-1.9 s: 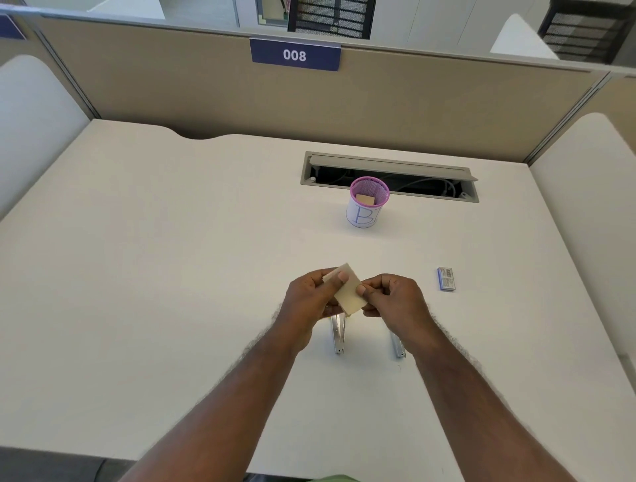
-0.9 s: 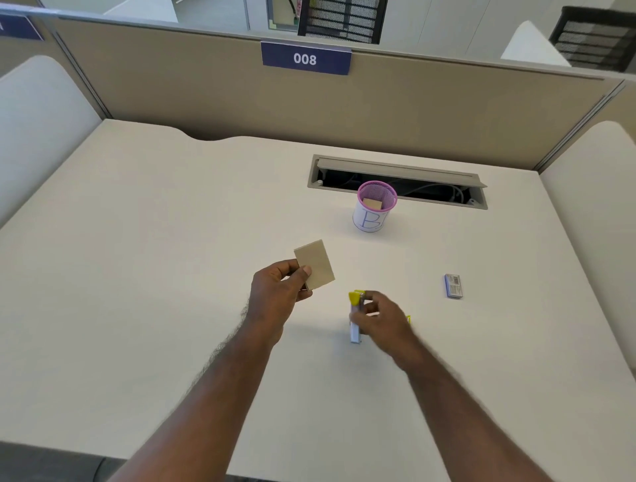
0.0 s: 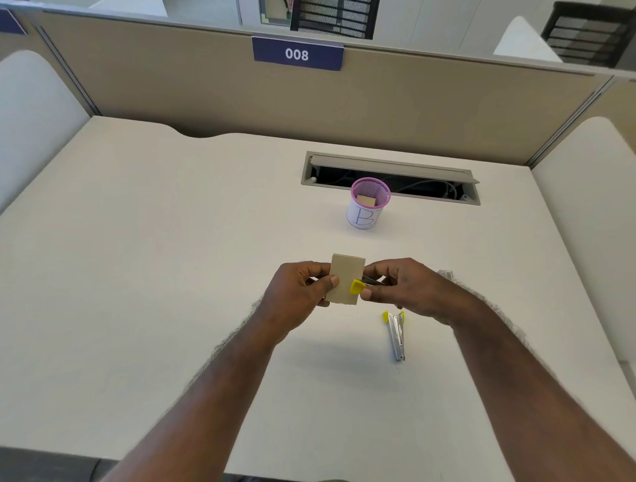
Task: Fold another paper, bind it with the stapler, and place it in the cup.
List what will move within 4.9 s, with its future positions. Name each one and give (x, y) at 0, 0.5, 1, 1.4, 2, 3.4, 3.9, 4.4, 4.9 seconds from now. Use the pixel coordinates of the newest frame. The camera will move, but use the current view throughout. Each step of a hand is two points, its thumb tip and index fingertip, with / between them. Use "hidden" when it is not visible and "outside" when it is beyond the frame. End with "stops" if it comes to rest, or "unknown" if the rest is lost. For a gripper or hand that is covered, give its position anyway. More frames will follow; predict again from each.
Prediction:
folded brown paper: (346, 277) (347, 281) (346, 286) (348, 288) (317, 272) (370, 232) (364, 223) (433, 222) (447, 220)
silver stapler with yellow tips: (364, 286) (356, 284) (354, 289) (354, 290) (364, 303) (344, 333) stops
left hand: (331, 278)/(343, 271) (333, 280)/(344, 272) (333, 283)/(343, 276) (334, 287)/(345, 281) (304, 276)/(309, 269) (329, 237)/(324, 211) (364, 228)/(361, 210) (407, 218)/(417, 202) (422, 214)/(434, 203)
right hand: (358, 293)/(352, 280) (350, 288)/(346, 283) (351, 292)/(348, 291) (349, 292)/(341, 289) (348, 291)/(358, 288) (397, 234)/(391, 227) (393, 246)/(381, 223) (458, 212)/(447, 207) (481, 219)/(459, 212)

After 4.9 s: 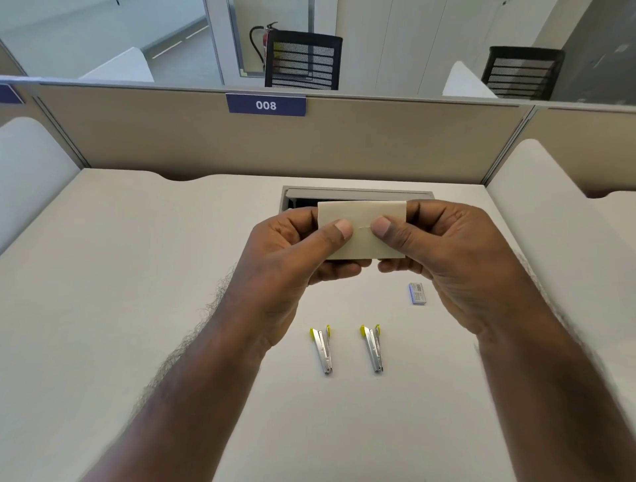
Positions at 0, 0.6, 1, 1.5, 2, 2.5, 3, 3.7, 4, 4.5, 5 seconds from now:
folded brown paper: (362, 230) (361, 238) (363, 244) (349, 290) (366, 291) (395, 253) (378, 230) (339, 223) stops
left hand: (342, 227)/(357, 218) (351, 234)/(366, 229) (327, 247)/(322, 231) (336, 288)/(342, 285) (330, 289)/(334, 284) (288, 316)/(277, 294) stops
right hand: (380, 226)/(367, 222) (371, 236)/(365, 232) (382, 248)/(373, 239) (361, 296)/(360, 275) (388, 292)/(385, 287) (412, 257)/(409, 252) (395, 228)/(392, 225) (346, 216)/(346, 212) (342, 221)/(346, 216) (372, 239)/(366, 232) (379, 386)/(383, 385)

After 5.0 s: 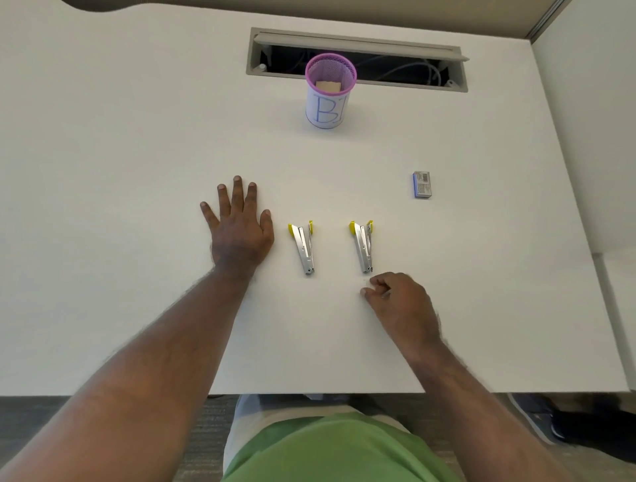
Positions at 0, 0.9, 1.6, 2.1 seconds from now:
right hand: (367, 286)/(371, 286) (373, 317)/(375, 309) (403, 210)/(397, 221) (355, 60)/(355, 72)

